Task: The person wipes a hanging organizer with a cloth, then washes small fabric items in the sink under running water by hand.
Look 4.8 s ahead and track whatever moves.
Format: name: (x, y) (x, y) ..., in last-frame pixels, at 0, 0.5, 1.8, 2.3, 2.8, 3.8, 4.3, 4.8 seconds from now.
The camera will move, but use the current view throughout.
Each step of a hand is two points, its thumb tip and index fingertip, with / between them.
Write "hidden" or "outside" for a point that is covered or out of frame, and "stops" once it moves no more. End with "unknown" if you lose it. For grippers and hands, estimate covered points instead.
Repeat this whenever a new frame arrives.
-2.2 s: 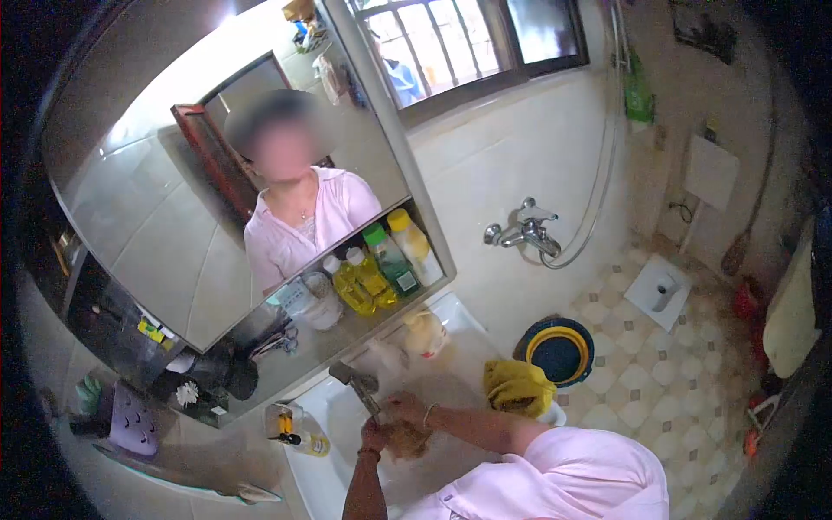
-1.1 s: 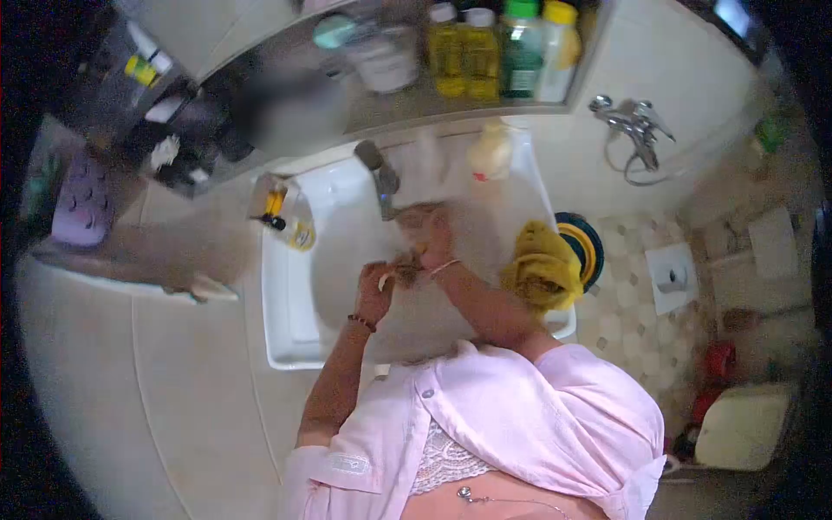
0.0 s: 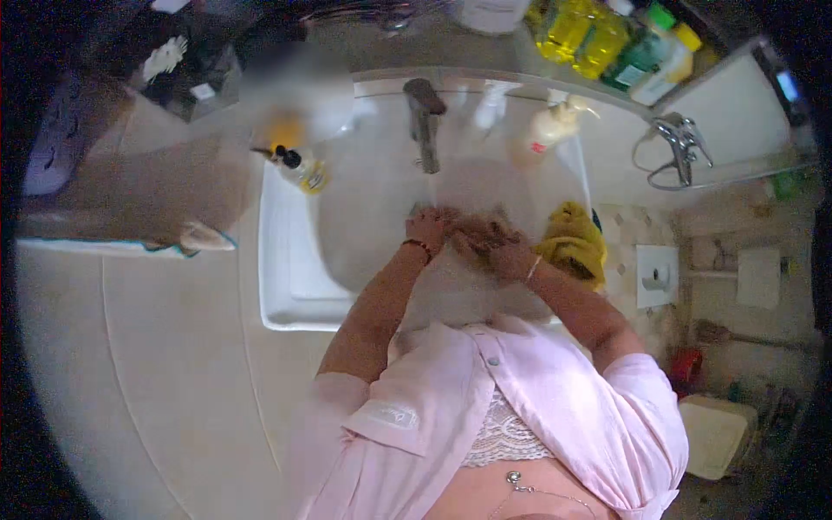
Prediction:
brown sheer sock: (478, 242) (470, 213) (458, 211) (442, 191) (418, 191) (464, 231) (441, 200) (425, 202)
left hand: (444, 225)/(438, 211) (422, 176)/(426, 172) (426, 178)/(435, 172) (445, 177)/(440, 163) (376, 197)/(369, 201) (442, 169)/(458, 183) (433, 182)/(432, 178) (406, 185)/(410, 183)
right hand: (479, 265)/(472, 246) (454, 217)/(454, 194) (444, 209)/(448, 199) (454, 163)/(435, 166) (397, 182)/(397, 189) (444, 173)/(445, 163) (431, 195)/(428, 194) (418, 187)/(417, 180)

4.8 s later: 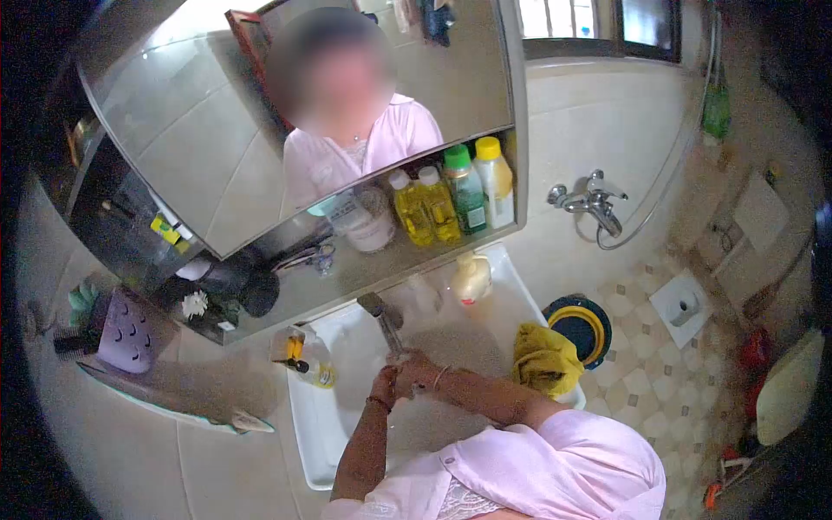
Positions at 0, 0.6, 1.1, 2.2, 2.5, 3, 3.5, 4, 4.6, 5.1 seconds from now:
brown sheer sock: (408, 374) (443, 377) (422, 386) (423, 375) (434, 372) (439, 384) (453, 372) (458, 378) (457, 391) (429, 382)
left hand: (392, 366)/(397, 363) (412, 345)/(414, 342) (399, 358)/(401, 349) (414, 362)/(424, 358) (424, 362)/(431, 352) (415, 365)/(432, 364) (451, 360)/(448, 353) (410, 353)/(423, 370) (415, 356)/(415, 355) (368, 308)/(380, 314)
right hand: (394, 366)/(394, 361) (430, 364)/(431, 360) (395, 365)/(392, 363) (418, 371)/(419, 338) (430, 388)/(427, 373) (430, 384)/(428, 364) (448, 357)/(431, 368) (427, 376)/(436, 363) (437, 358)/(438, 349) (413, 391)/(420, 385)

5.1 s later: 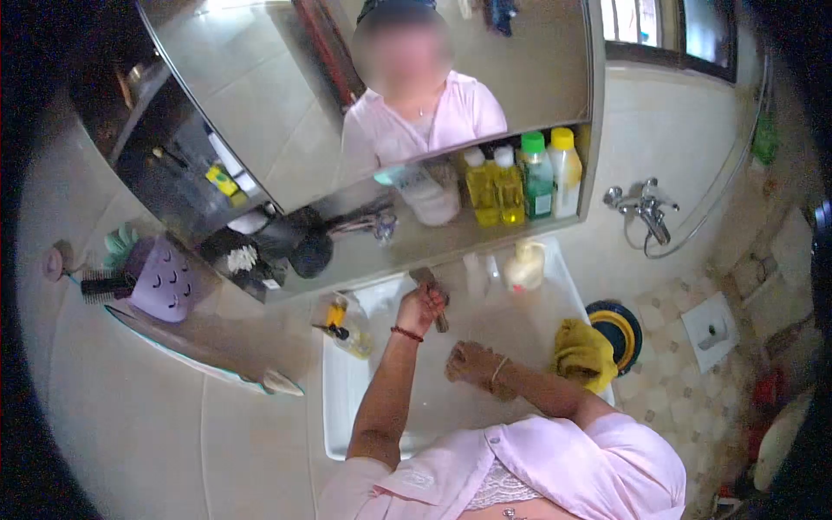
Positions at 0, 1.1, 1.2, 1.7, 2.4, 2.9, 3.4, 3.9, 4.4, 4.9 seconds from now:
brown sheer sock: (465, 364) (487, 377) stops
brown sheer sock: hidden (462, 328) (459, 327) (436, 346) (456, 344) (448, 343) (465, 332) (458, 337) hidden hidden
left hand: (421, 282)/(432, 289) (461, 321)/(462, 321) (455, 324)/(451, 322) (422, 338)/(426, 343) (445, 334)/(451, 328) (436, 329)/(462, 321) (471, 345)/(473, 334) (471, 349)/(472, 340) (469, 345)/(466, 337) (470, 342)/(466, 332)
right hand: (452, 371)/(459, 365) (463, 344)/(464, 330) (454, 340)/(452, 328) (436, 334)/(438, 326) (447, 334)/(447, 330) (437, 330)/(452, 326) (451, 326)/(463, 320) (442, 333)/(452, 326) (471, 321)/(478, 295) (463, 307)/(451, 287)

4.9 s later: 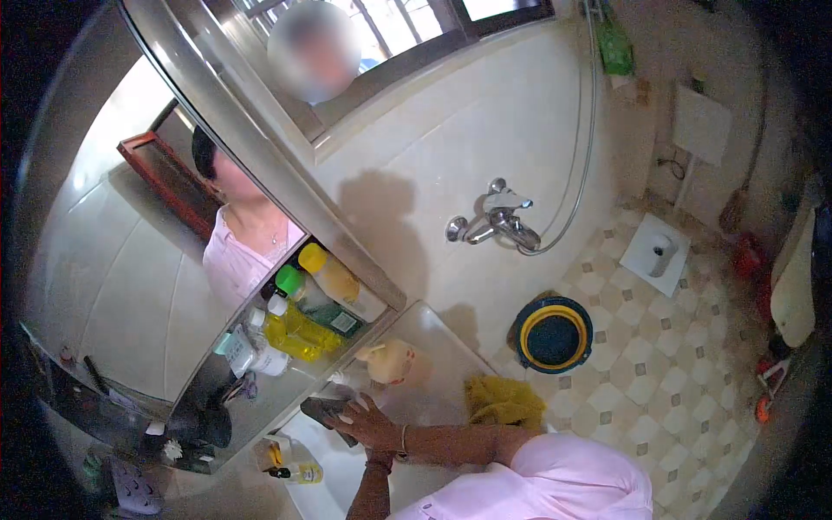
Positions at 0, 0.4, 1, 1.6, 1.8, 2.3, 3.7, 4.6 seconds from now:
left hand: (394, 433)/(389, 424) (393, 431)/(385, 420) (390, 431)/(379, 418) (385, 441)/(374, 424) (390, 449)/(382, 433) (389, 458)/(388, 457) (376, 435)/(375, 430) (373, 440)/(369, 433)
right hand: (348, 425)/(324, 418) (346, 427)/(322, 415) (344, 427)/(323, 416) (343, 429)/(322, 418) (341, 430)/(326, 420) (334, 428)/(322, 418) (370, 441)/(375, 438) (391, 417)/(384, 411)

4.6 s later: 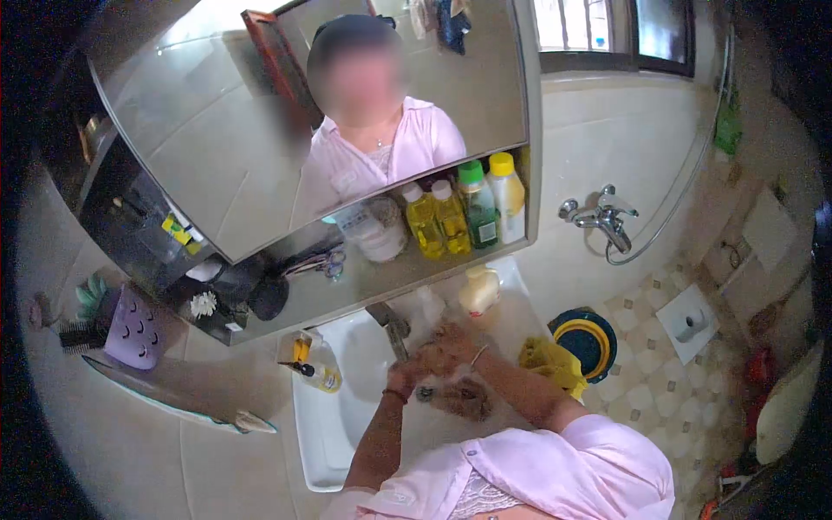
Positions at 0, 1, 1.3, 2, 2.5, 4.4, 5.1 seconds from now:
brown sheer sock: (430, 359) (413, 378) (414, 369) (407, 374) hidden (412, 385) (429, 364)
left hand: (418, 366)/(417, 358) (403, 369)/(416, 364) (407, 365)/(419, 361) (399, 362)/(414, 359) (445, 365)/(444, 362) (403, 402)/(400, 393) (416, 365)/(416, 367)
right hand: (438, 353)/(433, 344) (401, 369)/(408, 358) (408, 368)/(413, 358) (401, 375)/(405, 372) (403, 368)/(408, 367) (416, 347)/(416, 358) (443, 334)/(437, 329)

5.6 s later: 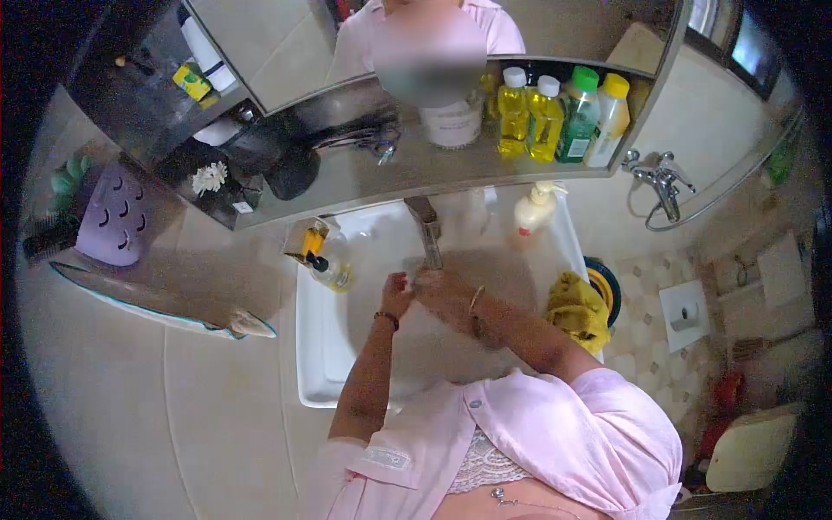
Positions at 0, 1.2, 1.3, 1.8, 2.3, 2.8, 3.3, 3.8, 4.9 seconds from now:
brown sheer sock: (426, 287) (428, 292) (434, 291) (441, 283) (449, 284) (433, 285) (446, 287) (453, 275) (470, 291)
left hand: (414, 289)/(412, 285) (421, 274)/(431, 276) (425, 275)/(436, 276) (430, 271)/(446, 270) (452, 279)/(455, 279) (439, 273)/(452, 270) (429, 272)/(448, 275) (440, 269)/(460, 272) (451, 254)/(456, 269)
right hand: (421, 299)/(424, 293) (422, 291)/(427, 285) (427, 285)/(432, 278) (435, 269)/(440, 272) (423, 282)/(426, 277) (443, 268)/(449, 268) (460, 268)/(470, 265) (440, 263)/(447, 270) (473, 288)/(482, 287)

